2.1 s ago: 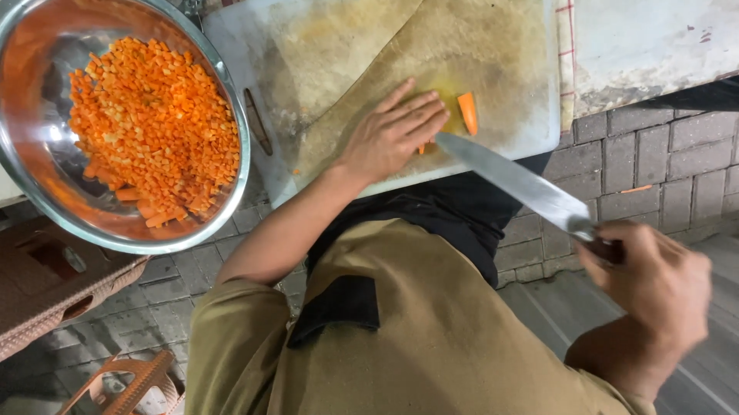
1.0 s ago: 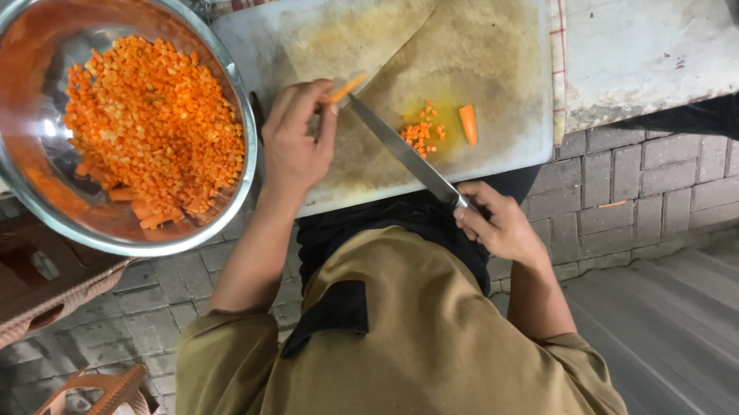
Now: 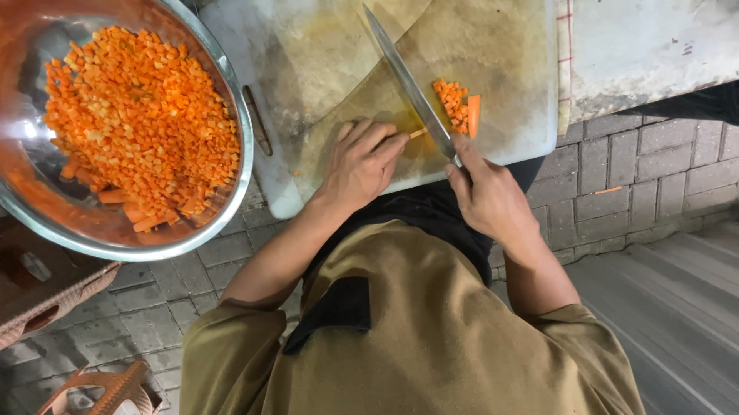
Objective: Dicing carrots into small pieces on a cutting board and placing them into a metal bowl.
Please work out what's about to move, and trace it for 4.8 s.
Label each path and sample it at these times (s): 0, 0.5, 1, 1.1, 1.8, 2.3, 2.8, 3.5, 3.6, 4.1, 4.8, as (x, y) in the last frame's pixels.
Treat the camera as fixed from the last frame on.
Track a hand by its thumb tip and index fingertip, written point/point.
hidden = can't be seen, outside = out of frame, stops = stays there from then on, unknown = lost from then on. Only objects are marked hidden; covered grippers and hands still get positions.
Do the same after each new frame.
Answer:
large chef's knife: (418, 98) (412, 88) (407, 86) (406, 85) (407, 88) (407, 87) (402, 92) (415, 119) (431, 133) (511, 209) (515, 180)
tapered carrot chunk: (473, 114) (473, 114) (473, 114) (473, 114) (473, 114) (473, 114) (473, 114) (473, 114) (473, 114) (473, 114) (486, 97)
small pile of diced carrot: (454, 104) (454, 104) (454, 104) (454, 104) (454, 104) (454, 104) (454, 104) (454, 104) (454, 104) (454, 104) (464, 116)
left hand: (404, 138)/(405, 140) (409, 137)/(408, 141) (413, 136)/(408, 139) (415, 139)/(408, 140) (410, 135)/(405, 140) (409, 134)/(401, 142) (416, 134)/(402, 141) (457, 178)/(466, 132) (452, 172)/(465, 102) (445, 156)/(449, 79) (475, 121)/(477, 102)
right hand: (454, 169)/(452, 136) (438, 157)/(439, 121) (434, 158)/(435, 128) (433, 151)/(434, 118) (435, 159)/(436, 124) (429, 157)/(431, 126) (419, 160)/(434, 137) (461, 181)/(484, 175) (471, 186)/(494, 183) (540, 262)/(538, 245) (536, 237)/(536, 222)

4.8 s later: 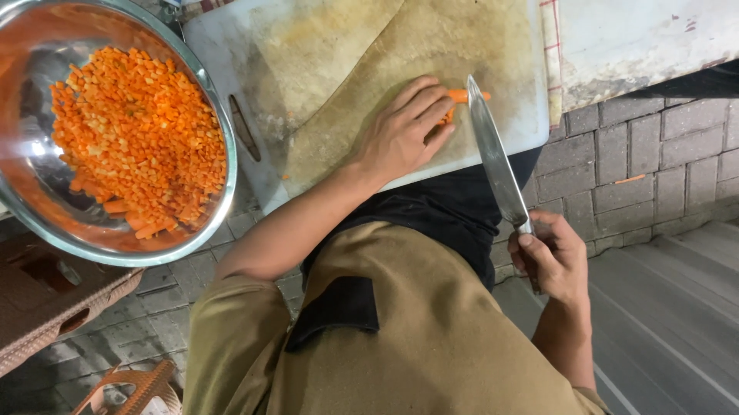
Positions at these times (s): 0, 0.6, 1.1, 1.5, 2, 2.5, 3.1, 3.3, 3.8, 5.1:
large chef's knife: (502, 179) (495, 189) (463, 117) (411, 120) (298, 153) (411, 148) (509, 84) (471, 72) (502, 84) (434, 117)
tapered carrot chunk: (464, 96) (475, 89) (475, 89) (475, 89) (475, 89) (475, 89) (475, 89) (475, 89) (475, 89) (421, 131)
small pile of diced carrot: (445, 116) (431, 114) (418, 112) hidden hidden hidden hidden hidden hidden hidden
left hand: (454, 121)/(453, 102) (429, 140)/(435, 132) (443, 126)/(410, 53) (448, 88)/(415, 37) (279, 87)/(216, 60) (253, 132)/(252, 131) (351, 173)/(354, 167) (306, 188)/(310, 185) (189, 173)/(193, 170) (413, 140)/(420, 135)
right hand: (526, 236)/(526, 221) (520, 244)/(519, 225) (479, 179)/(478, 163) (424, 180)/(419, 166) (328, 207)/(321, 197) (446, 207)/(434, 188) (503, 163)/(509, 141) (480, 156)/(484, 142) (499, 170)/(506, 154) (453, 182)/(461, 156)

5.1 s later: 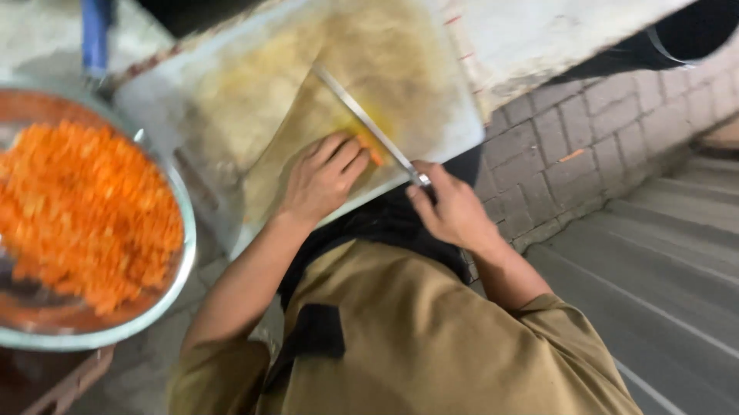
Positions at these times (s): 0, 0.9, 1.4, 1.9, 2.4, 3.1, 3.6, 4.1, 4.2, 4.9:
large chef's knife: (379, 135) (373, 146) (385, 127) (403, 128) (380, 135) (356, 120) (353, 123) (348, 117) (350, 127) (345, 126)
tapered carrot chunk: (369, 150) (362, 154) (360, 146) (371, 151) (371, 156) (367, 155) (363, 161) stops
left hand: (363, 160)/(369, 154) (349, 152)/(355, 148) (357, 154)/(356, 151) (364, 160)/(363, 154) (364, 169)/(365, 162) (359, 167)/(363, 165) (351, 164)/(350, 165) stops
right hand: (409, 191)/(411, 166) (407, 203)/(412, 185) (414, 180)/(419, 186) (425, 186)/(430, 182) (408, 187)/(419, 184) (384, 175)/(400, 170) (382, 180)/(394, 170) (377, 176)/(390, 167) (380, 187)/(393, 179) (376, 186)/(387, 183)

